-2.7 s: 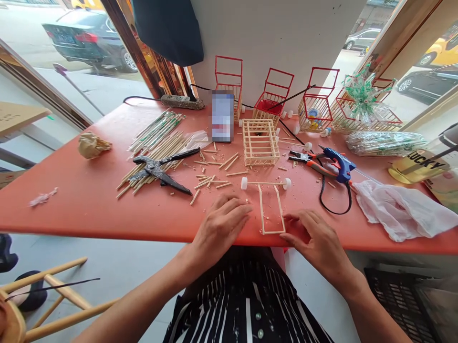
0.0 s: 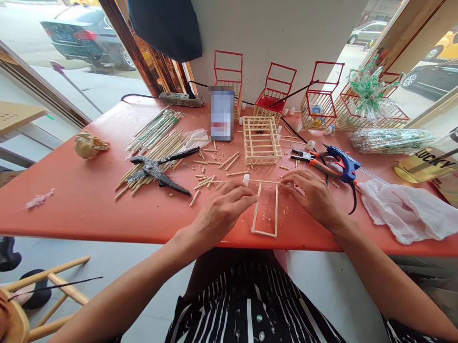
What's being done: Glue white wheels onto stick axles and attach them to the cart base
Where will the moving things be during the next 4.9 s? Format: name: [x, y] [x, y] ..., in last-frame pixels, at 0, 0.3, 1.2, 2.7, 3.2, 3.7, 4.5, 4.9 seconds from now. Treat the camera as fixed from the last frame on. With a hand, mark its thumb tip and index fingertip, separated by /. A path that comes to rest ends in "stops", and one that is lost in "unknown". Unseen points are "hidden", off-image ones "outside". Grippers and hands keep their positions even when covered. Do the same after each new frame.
wooden stick frame with white-wheeled axle: [266, 202] [266, 202] [262, 196] [261, 197] [261, 197] [261, 200] [262, 195] [262, 194]
left hand: [247, 200]/[260, 201] [247, 198]/[261, 196] [250, 180]/[251, 176] [249, 177]/[247, 182] [243, 179]/[252, 177] [260, 203]/[269, 200] [270, 187]/[271, 192] [269, 186]/[271, 187]
right hand: [285, 185]/[280, 184] [284, 183]/[280, 184] [284, 182]/[281, 180] [284, 184]/[282, 175] [281, 187]/[279, 176] [279, 186]/[275, 176] [278, 184]/[275, 182] [277, 183]/[275, 183]

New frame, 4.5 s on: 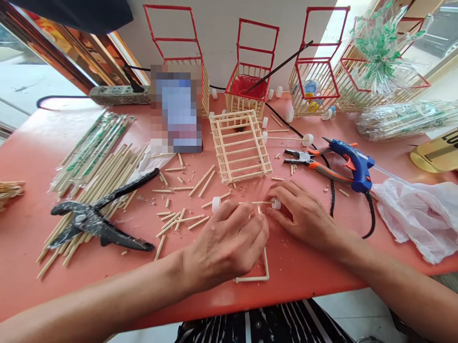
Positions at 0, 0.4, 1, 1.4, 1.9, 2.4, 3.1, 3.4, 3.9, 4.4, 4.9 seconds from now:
left hand: [260, 226]/[263, 226] [258, 224]/[262, 219] [233, 213]/[247, 207] [226, 209]/[233, 206] [221, 207]/[223, 217] [215, 210]/[218, 219] [214, 211]/[218, 221] [213, 213]/[219, 222] [211, 214]/[218, 224] [207, 216]/[214, 226] [208, 218]/[216, 226]
right hand: [272, 206]/[267, 205] [270, 207]/[267, 206] [269, 210]/[267, 205] [277, 219]/[277, 219] [260, 228]/[260, 234] [251, 224]/[252, 235] [253, 222]/[259, 235] [255, 222]/[259, 234] [253, 222]/[253, 227] [228, 241]/[227, 227] [221, 241]/[223, 241]

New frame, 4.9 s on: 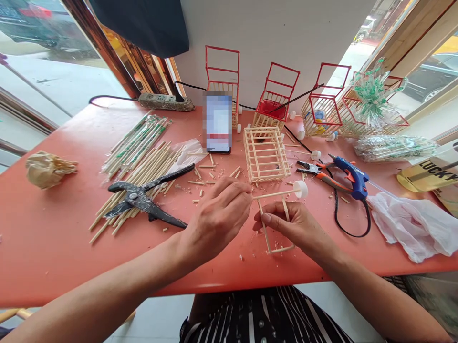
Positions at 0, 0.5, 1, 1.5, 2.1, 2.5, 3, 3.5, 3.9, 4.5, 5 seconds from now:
left hand: [249, 202]/[254, 209] [249, 203]/[257, 206] [250, 208]/[258, 204] [251, 207]/[258, 207] [254, 206]/[262, 200] [260, 203]/[274, 197] [265, 209]/[283, 200] [269, 208]/[280, 203] [273, 205]/[279, 204] [274, 205]/[272, 210] [275, 205]/[275, 210]
right hand: [259, 219]/[255, 224] [260, 215]/[258, 223] [261, 216]/[257, 223] [261, 218]/[257, 225] [261, 215]/[258, 224] [261, 216]/[259, 225] [259, 218]/[259, 225] [261, 217]/[259, 222] [272, 213]/[269, 215] [282, 206]/[271, 219] [279, 206]/[273, 221]

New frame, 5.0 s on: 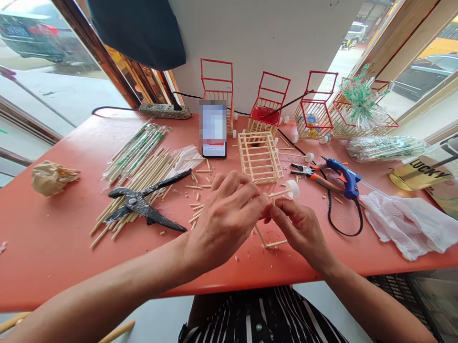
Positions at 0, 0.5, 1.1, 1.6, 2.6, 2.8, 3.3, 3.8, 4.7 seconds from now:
wooden stick frame with white-wheeled axle: [267, 215] [268, 215] [277, 206] [275, 206] [268, 208] [271, 205] [268, 209] [266, 213] [273, 221]
left hand: [265, 206]/[265, 210] [264, 203]/[267, 203] [249, 214]/[256, 213] [267, 219]/[269, 217] [263, 219]/[264, 220] [259, 219]/[256, 227] [245, 193]/[244, 177] [250, 197]/[250, 192] [252, 203]/[257, 196]
right hand: [269, 207]/[264, 221] [270, 205]/[265, 220] [285, 194]/[272, 201] [283, 195]/[270, 202] [277, 198]/[265, 204] [280, 196]/[267, 202] [275, 197]/[263, 204] [265, 211]/[256, 207] [261, 218]/[254, 218]

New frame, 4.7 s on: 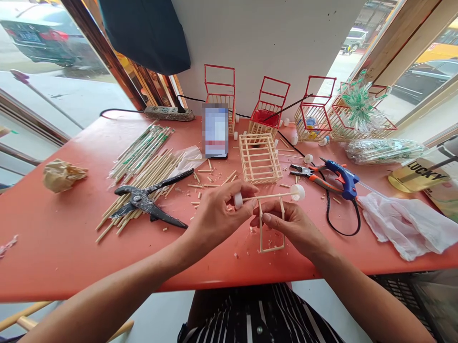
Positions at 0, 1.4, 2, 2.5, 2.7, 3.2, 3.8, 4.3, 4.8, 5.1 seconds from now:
wooden stick frame with white-wheeled axle: [271, 218] [272, 219] [266, 214] [267, 216] [267, 216] [265, 217] [262, 216] [258, 225] stops
left hand: [251, 200]/[256, 195] [254, 199]/[257, 206] [261, 192]/[266, 193] [271, 196]/[269, 206] [269, 196]/[270, 206] [267, 197]/[266, 211] [258, 192]/[260, 203] [253, 200]/[260, 205] unknown
right hand: [259, 215]/[253, 216] [263, 214]/[254, 210] [269, 203]/[258, 204] [269, 206]/[258, 209] [268, 208]/[256, 209] [267, 209]/[255, 211] [276, 198]/[256, 205] [275, 204]/[263, 216] [302, 200]/[288, 209] [297, 210]/[288, 215]

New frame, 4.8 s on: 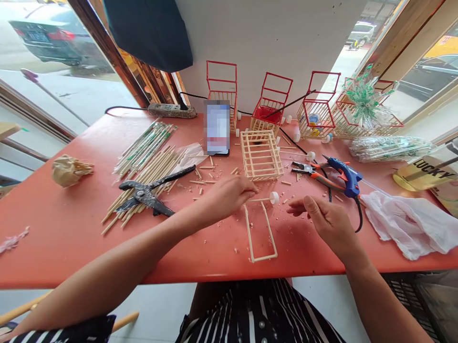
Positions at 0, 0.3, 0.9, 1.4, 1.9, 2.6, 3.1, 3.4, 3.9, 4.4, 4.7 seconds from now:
wooden stick frame with white-wheeled axle: [258, 222] [258, 223] [259, 222] [270, 222] stops
right hand: [303, 197]/[289, 206] [298, 207]/[290, 212] [265, 259]/[259, 243] [275, 253]/[267, 241] [299, 240]/[293, 231] [288, 255]/[282, 251] [287, 255]/[280, 250] [285, 257]/[277, 253] [281, 254]/[273, 255] stops

